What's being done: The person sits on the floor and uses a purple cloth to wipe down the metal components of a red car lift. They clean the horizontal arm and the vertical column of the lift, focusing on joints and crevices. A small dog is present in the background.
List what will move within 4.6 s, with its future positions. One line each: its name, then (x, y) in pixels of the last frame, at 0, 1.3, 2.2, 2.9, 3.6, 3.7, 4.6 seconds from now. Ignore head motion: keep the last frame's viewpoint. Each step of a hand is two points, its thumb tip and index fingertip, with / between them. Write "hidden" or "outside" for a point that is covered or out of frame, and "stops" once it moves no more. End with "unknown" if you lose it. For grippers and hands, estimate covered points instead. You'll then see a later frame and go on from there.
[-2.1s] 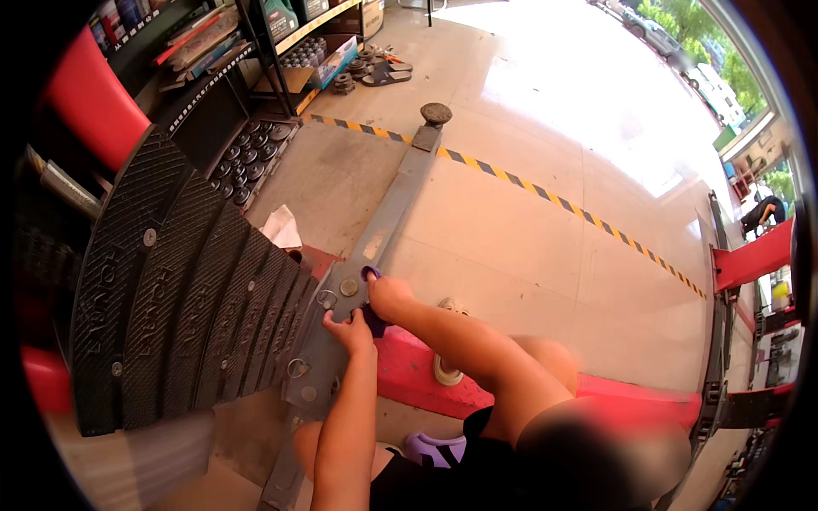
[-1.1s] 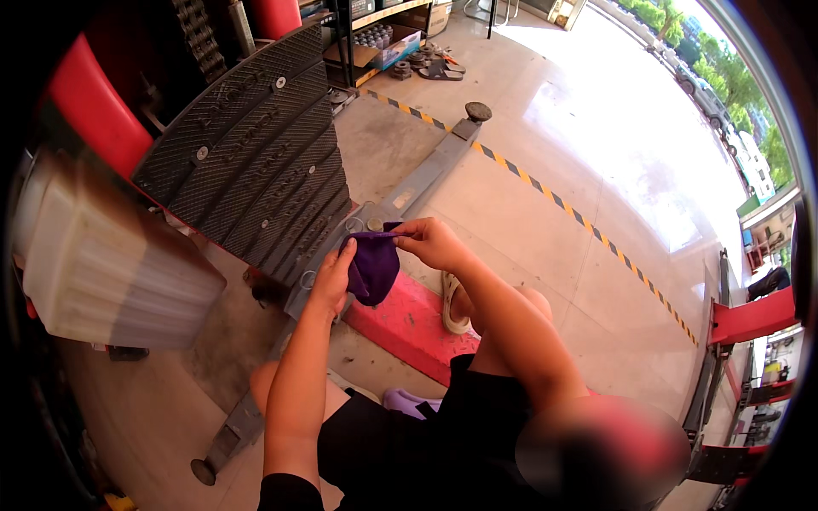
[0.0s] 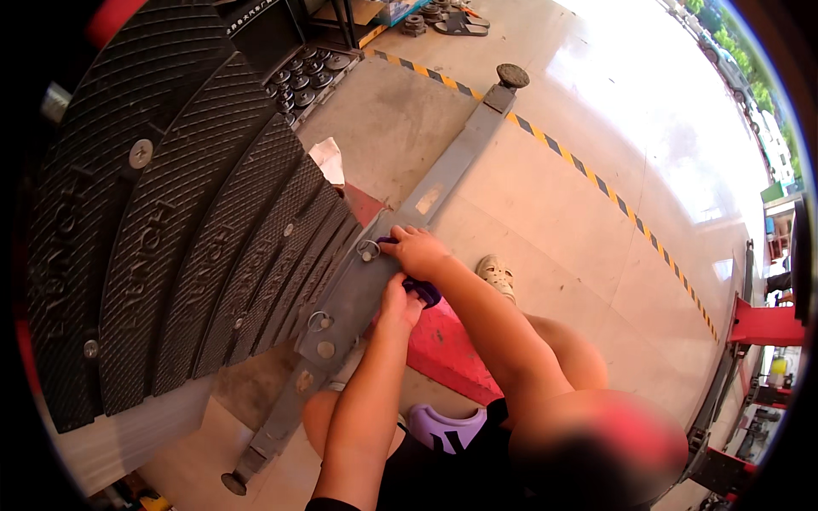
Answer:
purple cloth: (419, 289) (413, 283) (407, 334) (398, 312) (418, 337) (408, 342) (376, 386)
left hand: (404, 267)/(413, 263) (408, 267)/(415, 258) (409, 316)/(413, 296) (397, 301)/(405, 285) (418, 324)/(419, 318) (416, 340)/(412, 330) (362, 363)/(375, 362)
right hand: (400, 257)/(383, 247) (403, 231)/(406, 223) (399, 278)/(396, 260) (398, 273)/(391, 248) (423, 297)/(416, 276) (426, 306)/(423, 290) (381, 404)/(381, 382)

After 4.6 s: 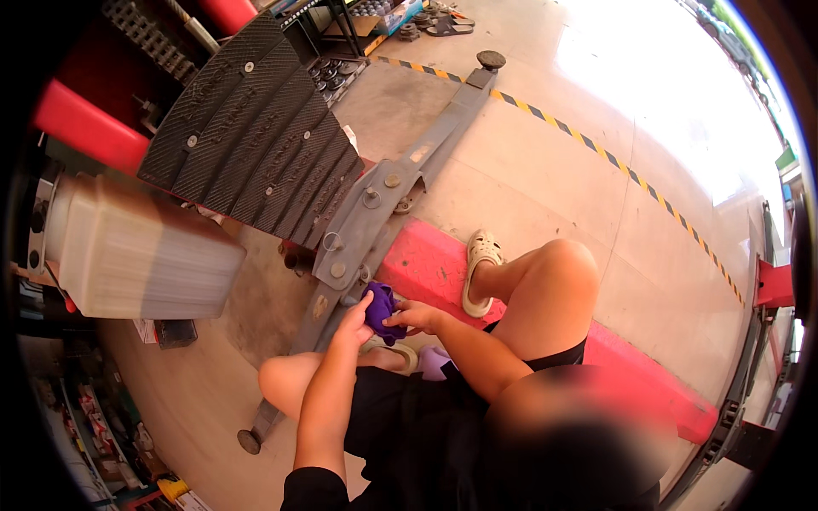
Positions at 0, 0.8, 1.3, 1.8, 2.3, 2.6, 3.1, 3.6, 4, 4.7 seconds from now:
purple cloth: (382, 312) (364, 310) (385, 268) (391, 261) (399, 231) (412, 196) (426, 216) (405, 234) (398, 203) (422, 193)
left hand: (370, 290)/(383, 294) (340, 296)/(355, 292) (363, 262)/(366, 260) (376, 239)/(391, 248) (375, 218)/(372, 221) (391, 201)/(393, 178) (395, 212)/(392, 182) stops
right hand: (383, 321)/(388, 312) (372, 302)/(375, 301) (411, 244)/(401, 247) (407, 252)/(398, 249) (410, 224)/(408, 221) (401, 202)/(409, 191) (422, 223)/(432, 213) (392, 238)/(400, 227) (406, 194)/(402, 194) (413, 201)/(417, 189)

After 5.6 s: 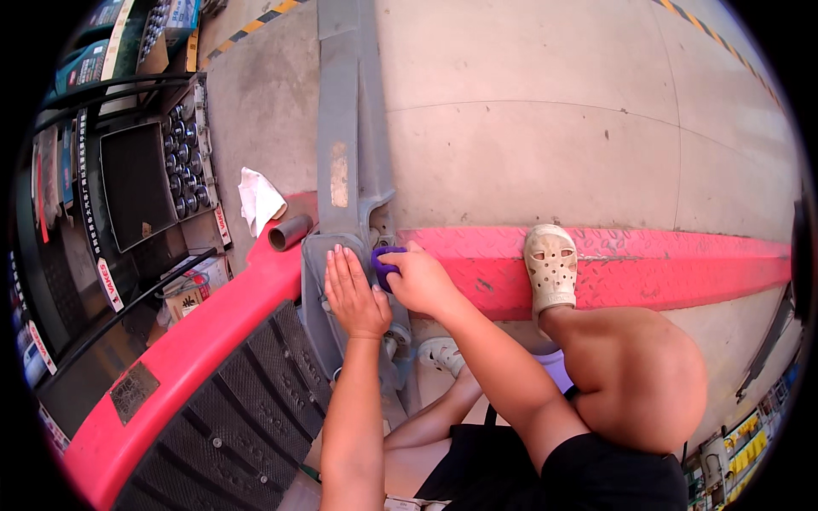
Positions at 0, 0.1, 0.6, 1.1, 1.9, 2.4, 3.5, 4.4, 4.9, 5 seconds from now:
purple cloth: (386, 264) (387, 257) (389, 280) (347, 182) (322, 204) (336, 200) (417, 246) (389, 224) (406, 249) (393, 230)
right hand: (392, 272)/(387, 256) (393, 260)/(386, 239) (390, 289)/(383, 272) (353, 222)/(336, 214) (339, 225)/(321, 210) (353, 231)/(342, 218) (415, 238)/(429, 219) (387, 253)/(383, 227) (398, 277)/(399, 249) (388, 264)/(386, 236)

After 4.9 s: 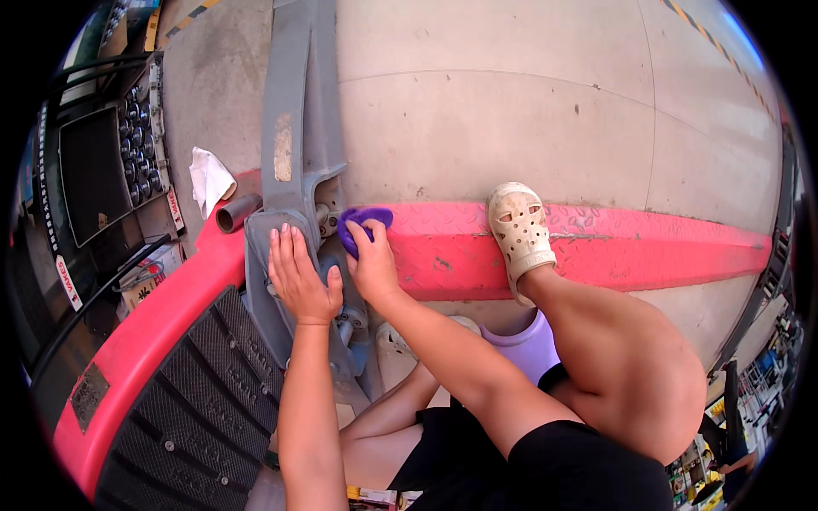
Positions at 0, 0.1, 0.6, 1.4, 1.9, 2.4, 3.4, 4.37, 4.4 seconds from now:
purple cloth: (360, 226) (346, 206) (341, 221) (341, 187) (373, 208) (364, 225) (349, 239) (353, 249) (352, 237)
right hand: (352, 257)/(352, 226) (341, 243)/(338, 213) (325, 256)/(323, 242) (321, 218)/(311, 198) (375, 196)/(378, 184) (362, 250)/(353, 229) (345, 269)/(343, 251) (365, 274)/(360, 264) (363, 267)/(359, 257)

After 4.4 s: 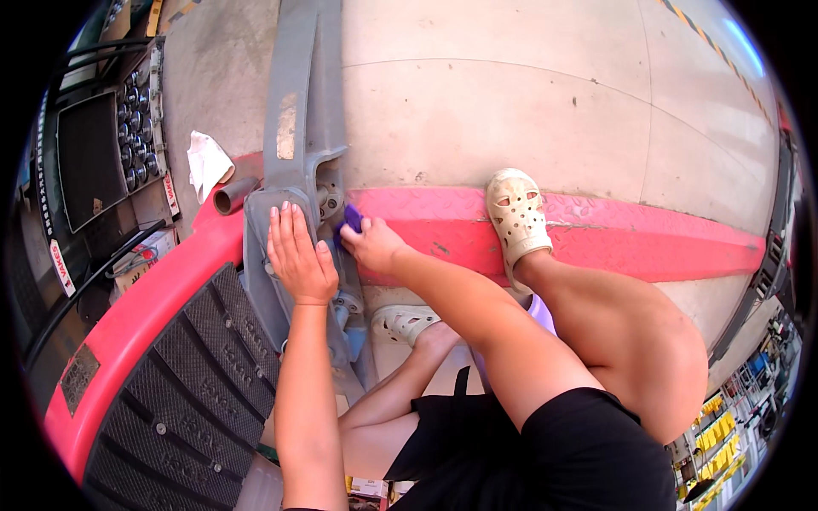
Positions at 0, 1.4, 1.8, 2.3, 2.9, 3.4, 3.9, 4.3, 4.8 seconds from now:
purple cloth: (349, 224) (329, 241) (352, 286) (344, 238) (334, 240) (339, 189) (317, 174) (358, 175) (344, 175)
left hand: (321, 240)/(296, 205) (336, 278)/(294, 236) (337, 277)/(295, 236) (335, 275)/(297, 234) (338, 282)/(303, 239) (335, 272)/(301, 236) stops
right hand: (359, 253)/(355, 243) (326, 261)/(312, 246) (353, 286)/(327, 277) (355, 236)/(351, 226) (345, 258)/(330, 234) (339, 202)/(355, 189) (333, 217)/(310, 186) (321, 197)/(315, 191) (351, 202)/(352, 185)

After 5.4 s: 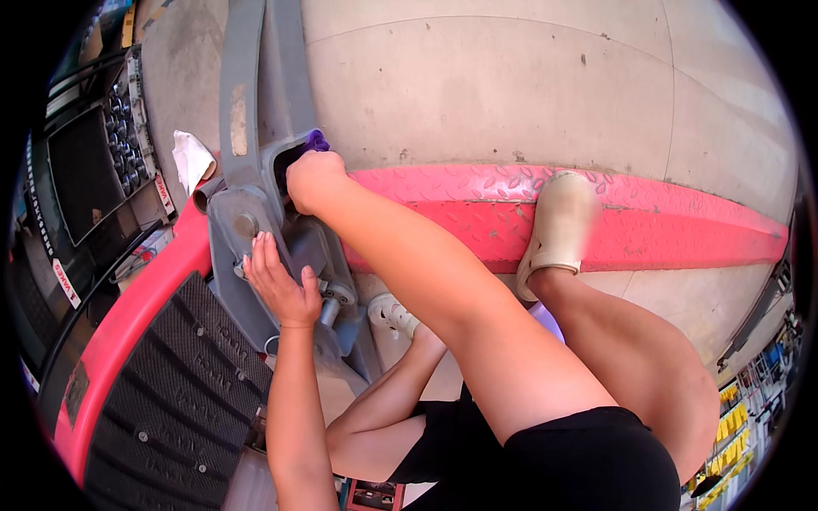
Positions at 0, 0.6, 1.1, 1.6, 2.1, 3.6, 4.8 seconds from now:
purple cloth: (313, 143) (318, 176) (376, 188) (334, 191) (329, 223) (357, 267) (355, 264)
right hand: (312, 196)/(309, 186) (317, 197)/(310, 176) (361, 190)/(351, 176) (331, 205)/(314, 195) (351, 255)/(331, 228) (359, 291)/(345, 273) (366, 280)/(338, 261)

